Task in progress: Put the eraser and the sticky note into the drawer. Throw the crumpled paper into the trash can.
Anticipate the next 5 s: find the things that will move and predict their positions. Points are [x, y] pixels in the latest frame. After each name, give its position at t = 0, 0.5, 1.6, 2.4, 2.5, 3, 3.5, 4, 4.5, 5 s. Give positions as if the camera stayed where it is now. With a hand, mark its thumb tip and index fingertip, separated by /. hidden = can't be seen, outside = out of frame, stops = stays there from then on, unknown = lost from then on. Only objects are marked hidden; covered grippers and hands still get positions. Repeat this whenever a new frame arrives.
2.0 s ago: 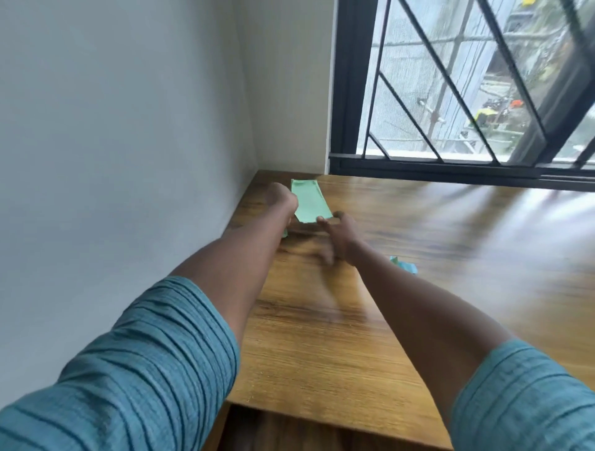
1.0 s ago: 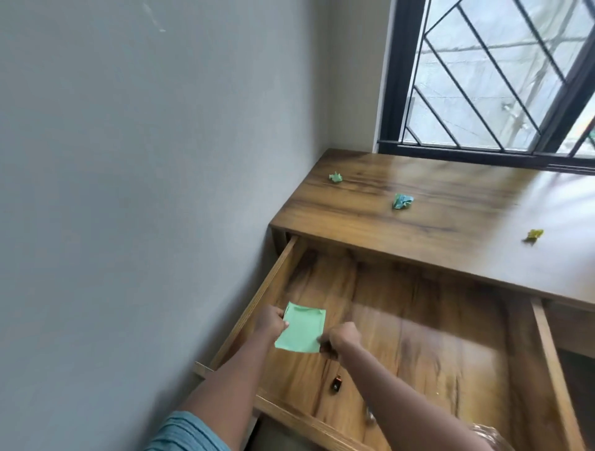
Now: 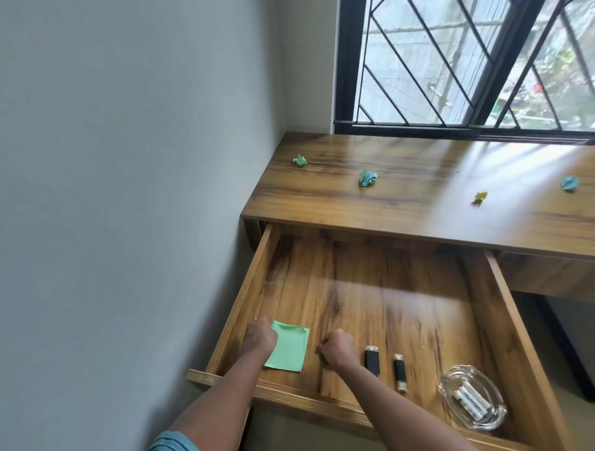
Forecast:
green sticky note: [288, 347] [297, 258] [297, 258] [297, 258] hidden hidden hidden hidden hidden hidden
wooden drawer: [372, 325] [368, 330] [366, 284] [366, 266] [365, 263] [362, 259] [354, 260] stops
crumpled yellow paper: [481, 197] [481, 197] [481, 197] [481, 197] [481, 197] [481, 197] [481, 197] [481, 197] [469, 190] [396, 197]
crumpled blue paper: [569, 184] [569, 184] [569, 184] [569, 184] [569, 184] [569, 184] [569, 184] [569, 184] [493, 189] [408, 195]
left hand: [270, 328]/[266, 320] [367, 436]/[362, 405] [354, 298]/[311, 269] [356, 256]/[338, 253] [357, 252]/[337, 249] [364, 253]/[351, 259] [460, 201]/[457, 207] [484, 196]/[471, 186] [469, 190]/[464, 187] [400, 196]/[391, 195]
right hand: [319, 347]/[319, 349] [371, 387]/[387, 405] [395, 302]/[389, 276] [390, 251]/[437, 260] [388, 246]/[435, 256] [388, 238]/[441, 245] [496, 208]/[514, 197] [561, 193]/[571, 178] [535, 186]/[527, 187] [405, 198]/[399, 186]

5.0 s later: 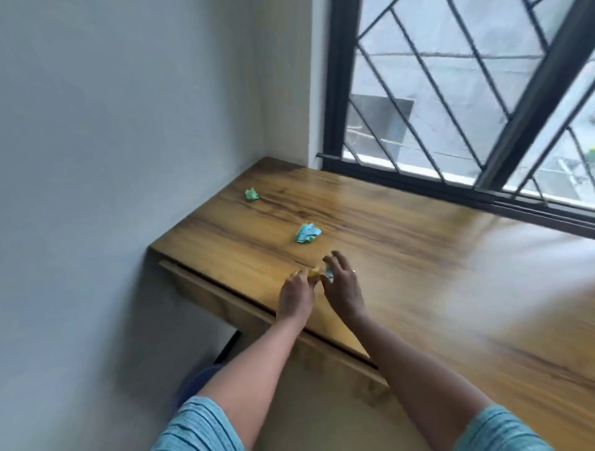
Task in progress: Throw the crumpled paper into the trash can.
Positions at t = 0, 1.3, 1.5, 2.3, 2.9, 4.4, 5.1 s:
crumpled yellow paper: [313, 272] [198, 405] [196, 412] hidden hidden hidden hidden
crumpled blue paper: [328, 273] [214, 399] [210, 397] hidden hidden hidden hidden
crumpled green paper: [251, 194] [251, 194] [251, 194] [251, 194] [251, 194] [236, 213] [157, 336]
crumpled blue-green paper: [308, 232] [308, 232] [308, 232] [308, 232] [308, 232] [265, 228] [194, 334]
left hand: [314, 273]/[310, 267] [194, 404]/[196, 409] [197, 414]/[193, 413] [164, 367]/[176, 365] [192, 257]/[193, 244] [241, 215]/[235, 205] [162, 338]/[158, 327]
right hand: [325, 275]/[325, 257] [219, 403]/[212, 389] [220, 402]/[214, 387] [190, 362]/[183, 360] [250, 264]/[248, 252] [252, 227]/[258, 218] [167, 341]/[178, 324]

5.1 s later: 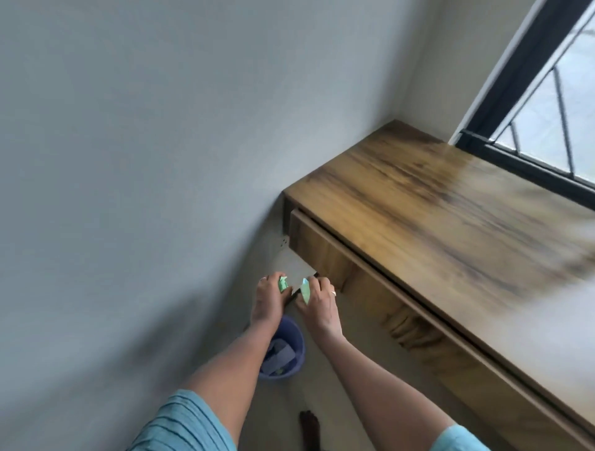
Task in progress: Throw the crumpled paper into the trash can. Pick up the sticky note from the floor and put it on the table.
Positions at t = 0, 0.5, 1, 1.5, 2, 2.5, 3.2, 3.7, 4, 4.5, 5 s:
crumpled green paper: [283, 284] [277, 360] [272, 352] hidden hidden hidden hidden hidden hidden hidden hidden
crumpled blue-green paper: [306, 290] [303, 357] [291, 347] [279, 367] [279, 367] hidden hidden hidden hidden hidden hidden
left hand: [290, 288]/[284, 276] [286, 362]/[277, 353] [279, 354]/[265, 345] [282, 369]/[276, 361] [262, 398]/[256, 388] outside outside outside outside outside outside
right hand: [300, 294]/[307, 280] [294, 354]/[299, 345] [282, 345]/[288, 330] [292, 366]/[291, 357] [275, 392]/[270, 386] outside outside outside outside outside outside

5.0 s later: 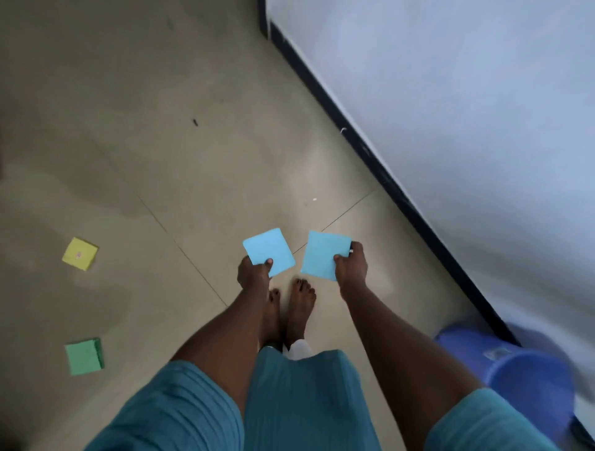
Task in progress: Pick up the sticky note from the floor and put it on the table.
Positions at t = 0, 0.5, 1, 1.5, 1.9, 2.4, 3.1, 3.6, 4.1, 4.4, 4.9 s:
blue sticky note pad: [325, 256] [480, 362] outside hidden hidden hidden hidden hidden hidden hidden hidden
blue sticky note pad: [270, 253] [391, 325] outside hidden hidden hidden hidden hidden hidden hidden hidden
left hand: [271, 262]/[264, 260] [387, 342]/[354, 298] outside unknown
right hand: [342, 258]/[346, 246] [509, 391]/[523, 383] outside unknown

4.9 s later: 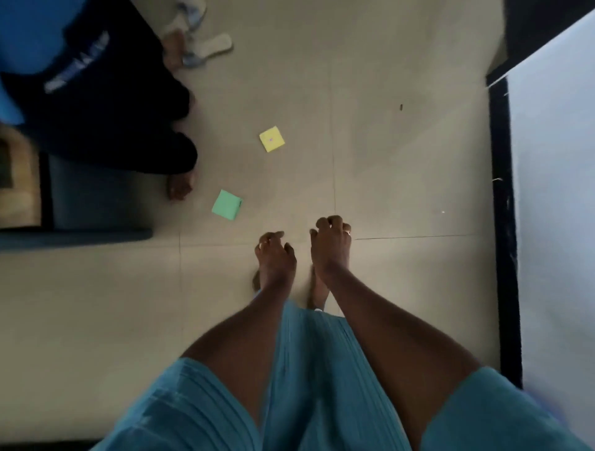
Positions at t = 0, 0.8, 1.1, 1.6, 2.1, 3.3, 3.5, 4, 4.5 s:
green sticky note pad: [227, 205] [228, 197] [229, 207] [265, 203] [373, 230] hidden hidden outside outside
yellow sticky note pad: [271, 139] [271, 139] [271, 135] [301, 171] [419, 243] hidden hidden outside outside
left hand: [283, 243]/[279, 231] [241, 202]/[214, 195] [239, 204]/[209, 204] [261, 201]/[254, 200] [369, 226]/[361, 216] outside outside outside outside
right hand: [315, 228]/[320, 221] [273, 148]/[282, 143] [264, 142]/[283, 134] [302, 175]/[306, 172] [418, 252]/[422, 246] unknown

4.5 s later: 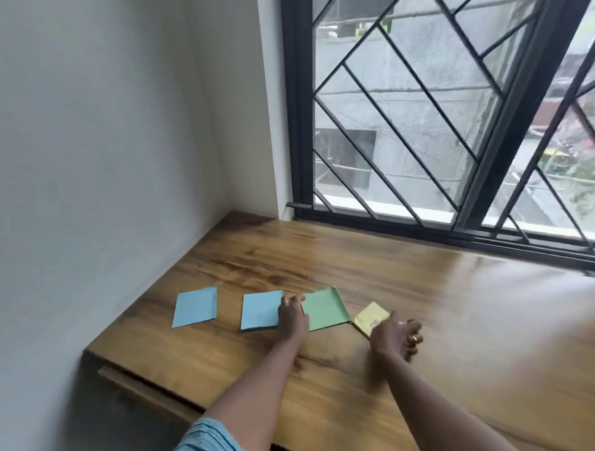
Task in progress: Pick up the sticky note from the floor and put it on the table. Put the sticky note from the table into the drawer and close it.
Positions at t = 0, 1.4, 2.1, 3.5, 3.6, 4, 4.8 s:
wooden drawer: [158, 402] outside outside outside stops
blue sticky note pad: [261, 311] [261, 311] [261, 311] [261, 311] [261, 311] [266, 310] [241, 325]
green sticky note pad: [324, 309] [318, 315] [318, 315] [318, 315] [318, 315] [317, 308] [317, 363]
left hand: [303, 312]/[301, 294] outside/[220, 437] outside [205, 423]/[197, 425] [221, 374]/[218, 369] [261, 313]/[252, 283] [231, 332]/[222, 303]
right hand: [386, 326]/[390, 320] outside outside [264, 445]/outside [295, 388]/[305, 389] [311, 313]/[336, 304] [342, 370]/[346, 359]

